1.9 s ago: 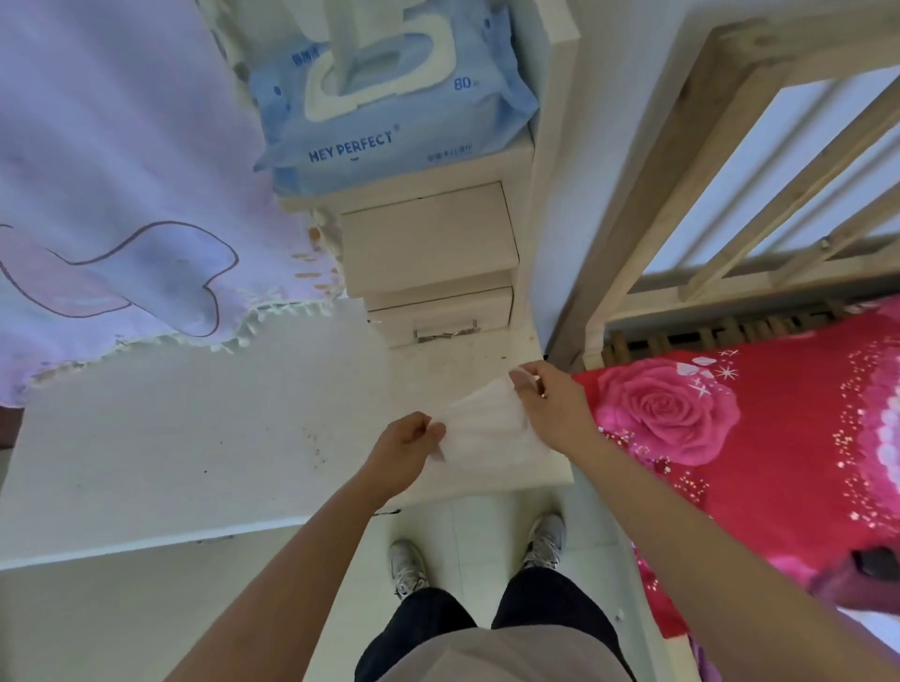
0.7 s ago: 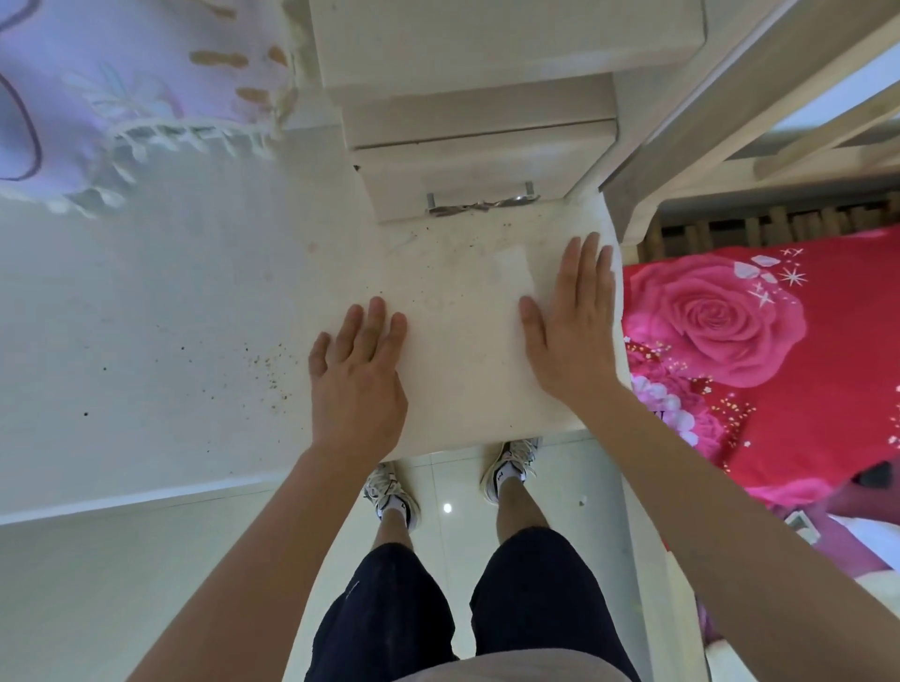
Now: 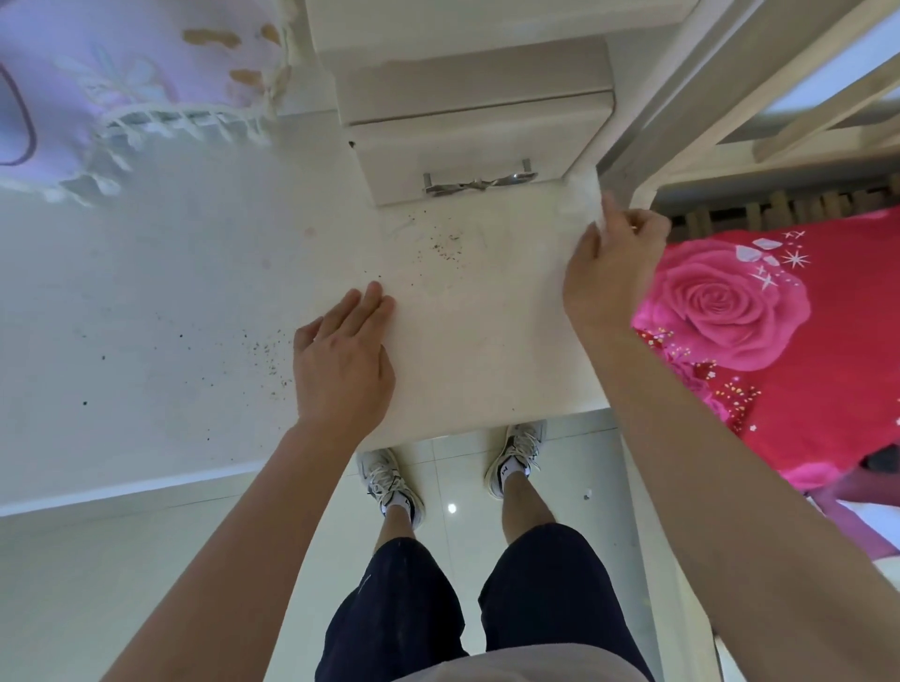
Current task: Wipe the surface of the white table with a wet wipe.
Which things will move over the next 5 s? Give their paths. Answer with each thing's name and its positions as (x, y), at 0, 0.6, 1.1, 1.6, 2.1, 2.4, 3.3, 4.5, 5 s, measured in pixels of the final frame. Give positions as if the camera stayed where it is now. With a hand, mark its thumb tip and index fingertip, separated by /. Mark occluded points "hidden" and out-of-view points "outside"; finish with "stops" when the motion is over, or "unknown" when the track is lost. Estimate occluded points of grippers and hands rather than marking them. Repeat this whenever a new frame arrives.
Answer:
white wet wipe: (585, 218) (583, 213) (507, 250) (382, 244) (371, 227) (466, 249) (533, 272) (263, 273) (222, 246)
left hand: (372, 341)/(385, 304) (365, 348)/(382, 301) (363, 342)/(382, 302) (192, 296)/(200, 250) (212, 307)/(226, 265) (243, 313)/(253, 268) (254, 317)/(276, 287) (145, 340)/(152, 297) (113, 313)/(122, 271)
right hand: (595, 223)/(612, 191) (605, 221)/(613, 191) (525, 245)/(541, 214) (414, 264)/(404, 223) (393, 269)/(382, 222) (492, 266)/(484, 236) (554, 289)/(557, 254) (295, 284)/(278, 258) (247, 266)/(234, 229)

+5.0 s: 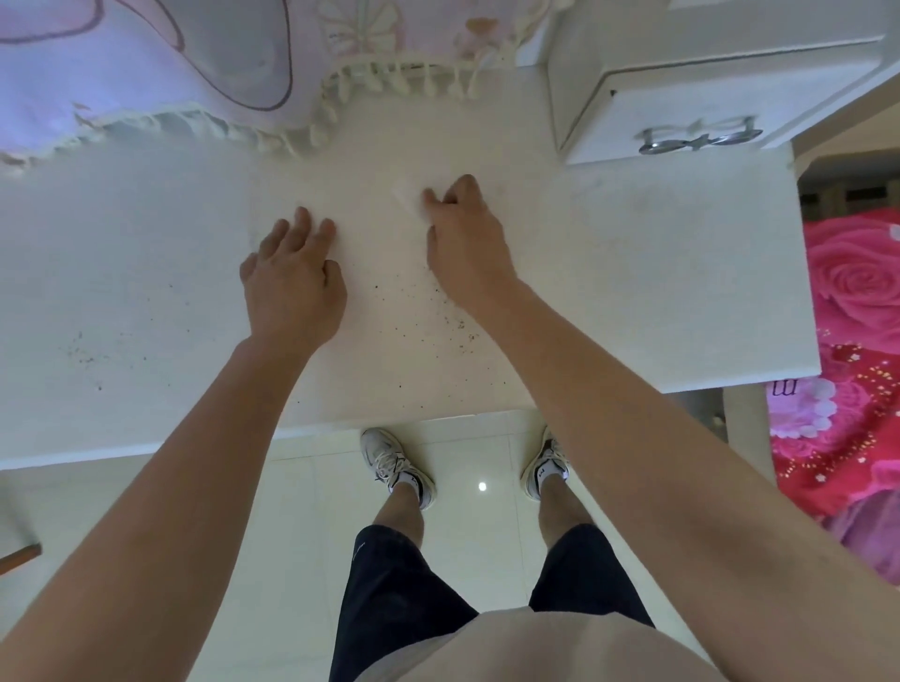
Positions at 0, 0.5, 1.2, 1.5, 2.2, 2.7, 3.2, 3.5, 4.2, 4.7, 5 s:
white wet wipe: (422, 201) (403, 93) (276, 164) (382, 113) (568, 181) (309, 251) (505, 309) (363, 304) (364, 296) (281, 263) (490, 187)
left hand: (322, 262)/(324, 222) (305, 252)/(313, 222) (216, 279)/(208, 232) (216, 282)/(209, 235) (262, 333)/(245, 287) (248, 337)/(254, 303) (258, 342)/(256, 301) (231, 350)/(226, 307) (225, 393)/(227, 344) (222, 400)/(231, 347) (150, 355)/(140, 301)
right hand: (447, 221)/(431, 185) (419, 110)/(420, 99) (307, 187)/(270, 152) (414, 147)/(392, 98) (579, 223)/(580, 165) (351, 277)/(328, 226) (501, 354)/(514, 289) (379, 302)/(380, 250) (377, 302)/(380, 253) (315, 312)/(278, 263) (496, 226)/(501, 165)

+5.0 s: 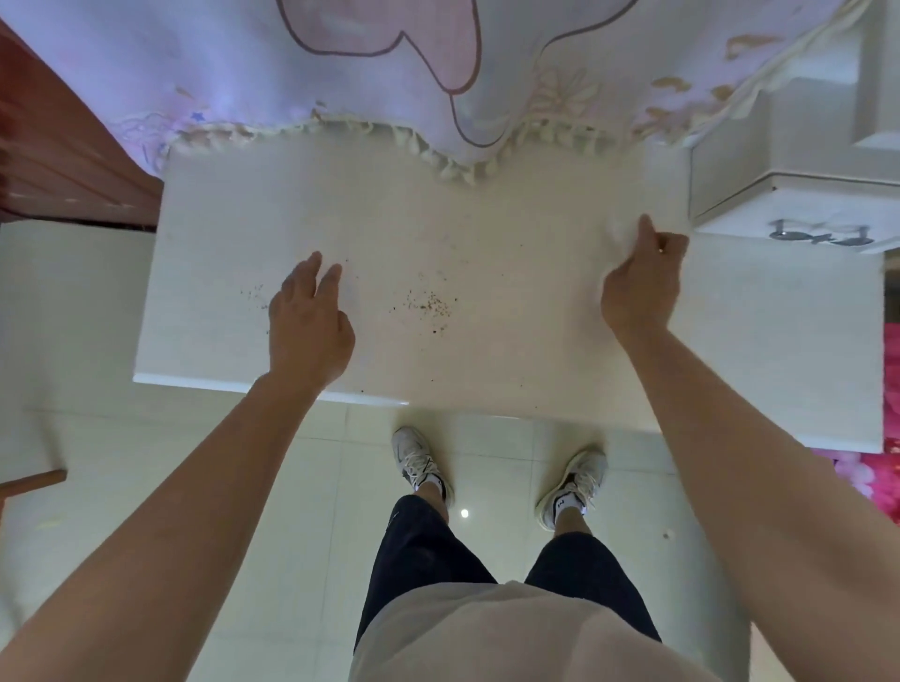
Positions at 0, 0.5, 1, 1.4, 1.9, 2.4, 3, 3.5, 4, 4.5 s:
white wet wipe: (633, 236) (375, 276) (442, 232) (518, 191) (399, 171) (279, 172) (309, 219) (334, 268) (581, 328) (458, 334)
left hand: (328, 313)/(328, 267) (306, 294)/(314, 251) (281, 278)/(281, 232) (279, 275)/(285, 231) (248, 250)/(247, 206) (196, 230)/(191, 192) (197, 232)/(189, 185) (185, 280)/(185, 237) (207, 344)/(185, 306) (206, 343)/(184, 307)
right hand: (632, 269)/(646, 221) (397, 317)/(393, 263) (456, 276)/(461, 222) (525, 230)/(531, 179) (417, 200)/(402, 164) (318, 199)/(285, 163) (355, 227)/(319, 207) (352, 311)/(354, 258) (555, 354)/(579, 330) (466, 356)/(470, 318)

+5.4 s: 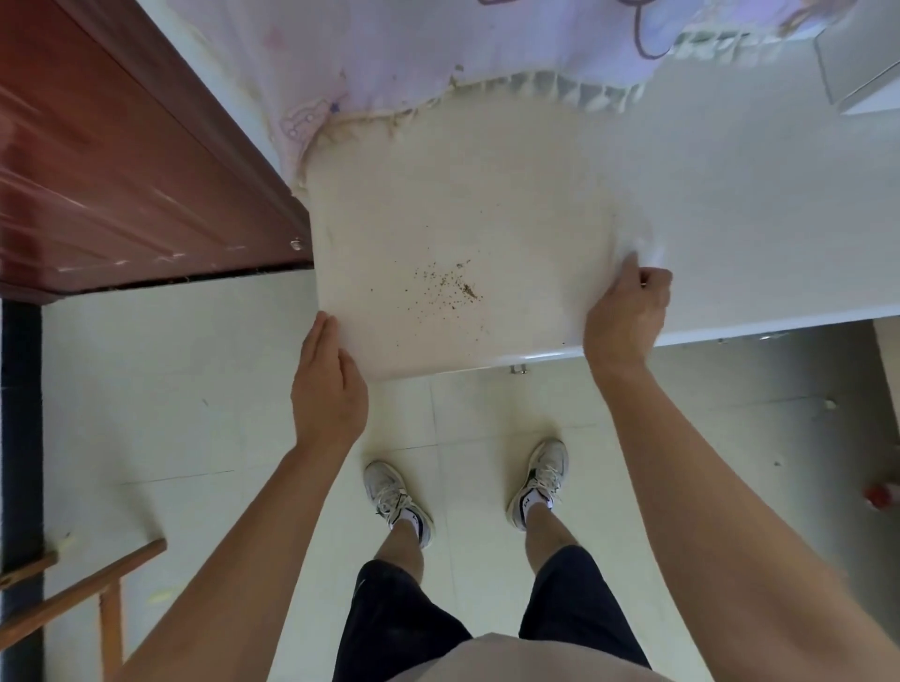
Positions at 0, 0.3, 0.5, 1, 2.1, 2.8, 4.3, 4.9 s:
white wet wipe: (636, 256) (433, 291) (537, 275) (367, 237) (529, 130) (510, 147) (527, 282) (332, 310)
left hand: (334, 351)/(323, 315) (328, 357)/(317, 327) (326, 358)/(325, 332) (322, 365)/(329, 337) (314, 307)/(328, 277) (284, 297)/(331, 345) (316, 411)/(331, 368) (309, 412)/(327, 372)
right hand: (613, 268)/(616, 267) (425, 314)/(429, 298) (564, 240)/(570, 217) (394, 268)/(376, 235) (516, 175)/(528, 134) (518, 188)/(518, 155) (538, 284)/(539, 256) (341, 289)/(347, 258)

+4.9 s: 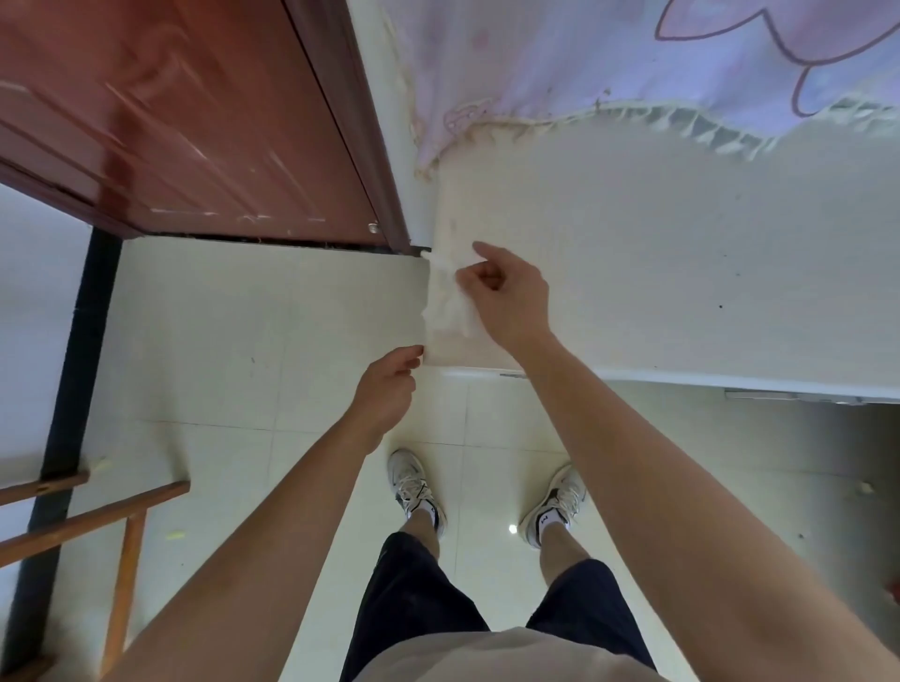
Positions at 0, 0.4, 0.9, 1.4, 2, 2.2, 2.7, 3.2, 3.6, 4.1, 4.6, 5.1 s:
white wet wipe: (450, 293) (494, 261) (633, 224) (503, 230) (500, 303) (435, 389) (576, 283) (537, 95) (291, 267) outside hidden hidden
left hand: (404, 384)/(424, 350) (410, 371)/(429, 346) (410, 348)/(430, 326) (410, 324)/(430, 328) (395, 298)/(429, 326) (397, 290)/(433, 317) (411, 311)/(436, 331) (250, 176)/(224, 137) outside unknown
right hand: (466, 275)/(473, 248) (503, 278)/(507, 253) (629, 261)/(655, 229) (545, 257)/(521, 214) (520, 346)/(506, 290) (476, 393)/(432, 370) (582, 329)/(576, 286) (602, 125)/(564, 80) (326, 256)/(293, 249) outside unknown

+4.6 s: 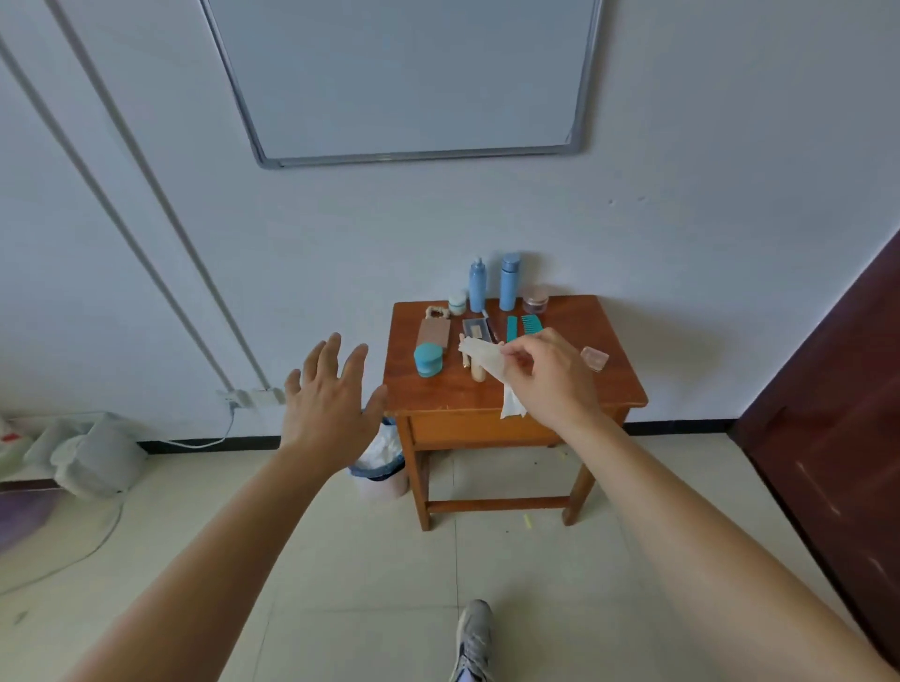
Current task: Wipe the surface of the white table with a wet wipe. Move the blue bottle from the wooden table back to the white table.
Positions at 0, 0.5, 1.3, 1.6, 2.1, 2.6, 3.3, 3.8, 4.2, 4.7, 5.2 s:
white wet wipe: (495, 368) (413, 255) (356, 339) (364, 410) (368, 431) (368, 431) (368, 431) (368, 431) hidden hidden hidden
blue pump bottle: (477, 285) (477, 285) (477, 285) (477, 285) (477, 285) (477, 285) (477, 285) (477, 285) (477, 285) (477, 281) (576, 218)
blue bottle with round cap: (509, 283) (509, 283) (509, 283) (509, 283) (509, 283) (509, 283) (509, 283) (509, 283) (509, 283) (511, 275) (628, 232)
left hand: (382, 382)/(357, 340) (330, 251)/(321, 225) (321, 377)/(325, 370) (329, 450)/(335, 437) (329, 437)/(334, 423) (311, 260)/(315, 242) (445, 225)/(445, 200) (469, 267)/(459, 243) (488, 277)/(464, 249) (488, 280)/(475, 269) (587, 218)/(572, 196)
right hand: (505, 356)/(504, 350) (419, 245)/(418, 243) (360, 333)/(361, 332) (367, 409)/(369, 408) (367, 417)/(377, 405) (351, 273)/(365, 260) (525, 248)/(553, 226) (520, 270)/(539, 243) (502, 275)/(525, 247) (503, 273)/(519, 254) (612, 222)/(646, 210)

